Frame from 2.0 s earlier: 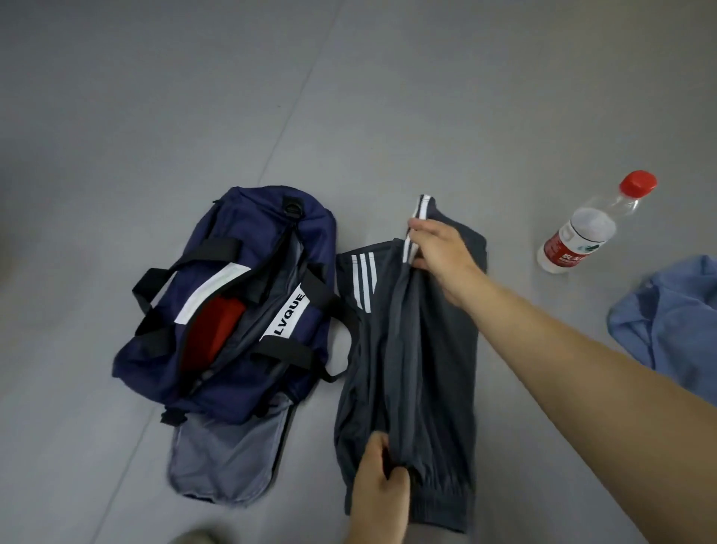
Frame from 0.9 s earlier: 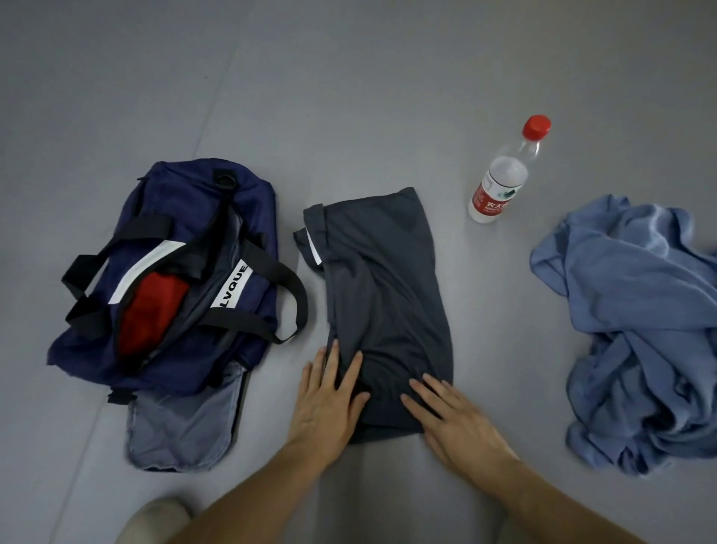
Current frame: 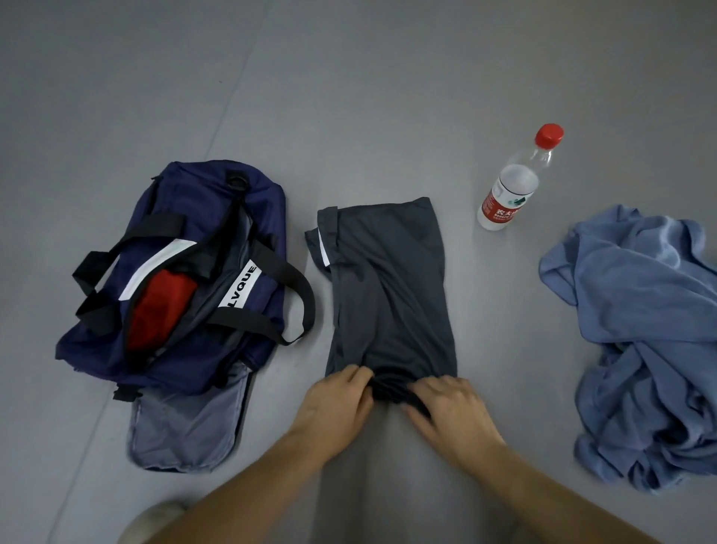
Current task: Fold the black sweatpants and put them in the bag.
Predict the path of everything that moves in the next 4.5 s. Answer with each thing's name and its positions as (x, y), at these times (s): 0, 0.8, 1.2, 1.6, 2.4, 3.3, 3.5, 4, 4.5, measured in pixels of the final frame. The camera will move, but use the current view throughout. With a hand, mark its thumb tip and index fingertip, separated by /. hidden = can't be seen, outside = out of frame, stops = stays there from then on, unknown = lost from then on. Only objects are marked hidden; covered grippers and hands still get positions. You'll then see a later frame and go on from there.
black sweatpants with white stripes: (387, 301) (386, 299) (383, 288) (378, 301) (376, 302) (381, 336) (382, 339) (382, 344) (385, 345)
left hand: (369, 389)/(371, 381) (371, 407)/(377, 358) (373, 355)/(371, 348) (353, 357)/(356, 343) (362, 337)/(357, 327) (369, 348)/(356, 339) (361, 345)/(349, 331) (368, 365)/(363, 332) (373, 366)/(371, 326)
right hand: (407, 408)/(409, 392) (407, 401)/(412, 353) (416, 378)/(419, 362) (421, 361)/(413, 345) (409, 340)/(414, 322) (408, 348)/(418, 339) (423, 341)/(424, 327) (406, 377)/(413, 349) (416, 350)/(400, 326)

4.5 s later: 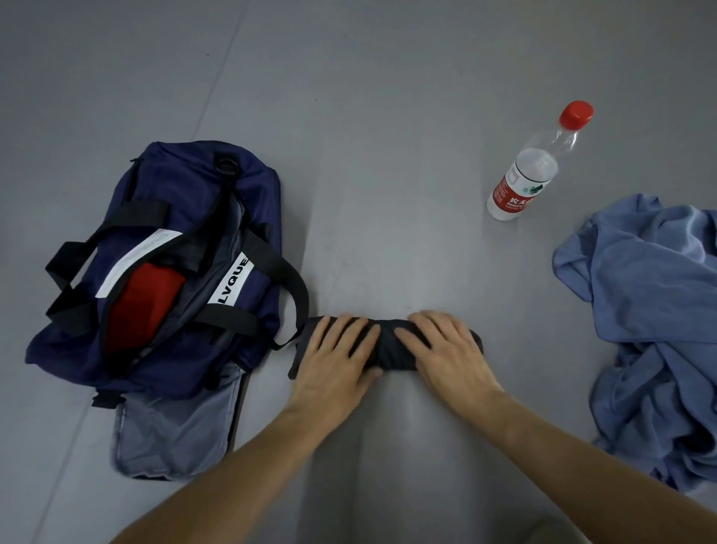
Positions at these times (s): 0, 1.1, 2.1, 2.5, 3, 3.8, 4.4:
black sweatpants with white stripes: (389, 344) (191, 236) (231, 300) (247, 315) (270, 330) (213, 339) (206, 327)
navy duffel bag: (164, 271) (164, 271) (187, 278) (215, 300) (221, 315) (226, 311) (220, 313)
left hand: (376, 366)/(374, 324) (147, 174)/(199, 185) (209, 347)/(205, 313) (256, 389)/(251, 348) (190, 377)/(203, 324) (134, 362)/(118, 298) (130, 374)/(113, 301)
right hand: (422, 349)/(405, 323) (180, 215)/(186, 126) (223, 301)/(238, 227) (238, 312)/(238, 247) (255, 322)/(285, 270) (208, 356)/(214, 296) (185, 379)/(186, 308)

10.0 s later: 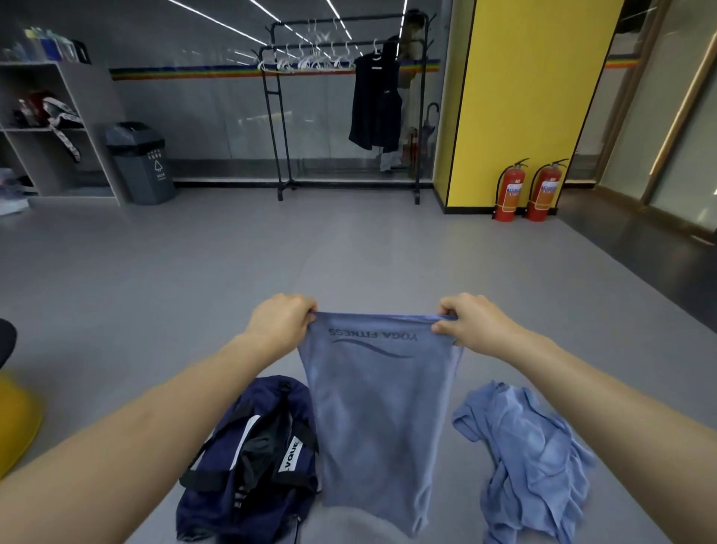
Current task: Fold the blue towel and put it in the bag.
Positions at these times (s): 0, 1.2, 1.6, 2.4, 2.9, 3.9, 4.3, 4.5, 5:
blue towel with Yoga Fitness print: (378, 417) (385, 451) (383, 449) (383, 451) (380, 436) (384, 510) (385, 529) (386, 540) (387, 498)
left hand: (307, 309)/(306, 319) outside/(353, 543) (371, 491)/(364, 495) (364, 395)/(361, 386) (367, 384)/(368, 381) (340, 525)/(341, 526) (365, 533)/(362, 532) (370, 492)/(369, 463) (351, 450)/(353, 435)

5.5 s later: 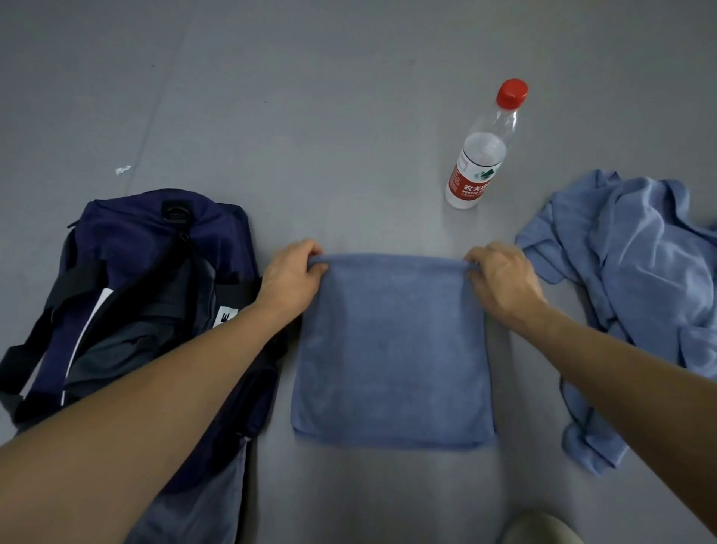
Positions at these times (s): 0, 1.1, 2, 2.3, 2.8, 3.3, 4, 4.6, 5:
blue towel with Yoga Fitness print: (394, 350) (396, 347) (385, 332) (382, 322) (381, 312) (382, 306) (382, 333) (384, 326) (387, 354)
left hand: (320, 262)/(320, 263) (371, 322)/(369, 281) (380, 406)/(382, 384) (373, 382)/(372, 372) (362, 340)/(360, 325) (368, 374)/(368, 335) (358, 344)/(345, 355) (359, 359)/(370, 333) (370, 340)/(363, 333)
right hand: (480, 270)/(472, 263) (443, 396)/(439, 364) (424, 415)/(416, 401) (412, 386)/(416, 371) (434, 351)/(417, 329) (414, 368)/(420, 325) (403, 350)/(414, 336) (413, 376)/(411, 330) (402, 359)/(407, 338)

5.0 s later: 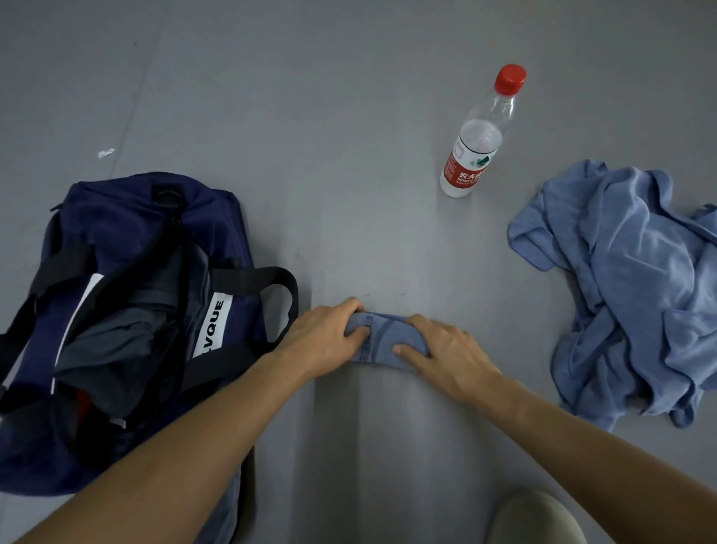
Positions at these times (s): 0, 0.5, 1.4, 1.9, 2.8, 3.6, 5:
navy duffel bag: (130, 332) (130, 332) (143, 337) (158, 334) (147, 331) (147, 321) (147, 321)
blue towel with Yoga Fitness print: (384, 340) (369, 347) (159, 283) (158, 292) (190, 272) (223, 293) hidden
left hand: (367, 326)/(360, 320) (356, 334)/(338, 327) (169, 274)/(158, 268) (165, 285)/(155, 272) (209, 300)/(195, 251) (435, 307)/(449, 275) unknown
right hand: (398, 345)/(403, 324) (379, 359)/(385, 314) (210, 328)/(210, 325) (214, 325)/(235, 270) (235, 321)/(230, 269) (645, 292)/(657, 270) unknown

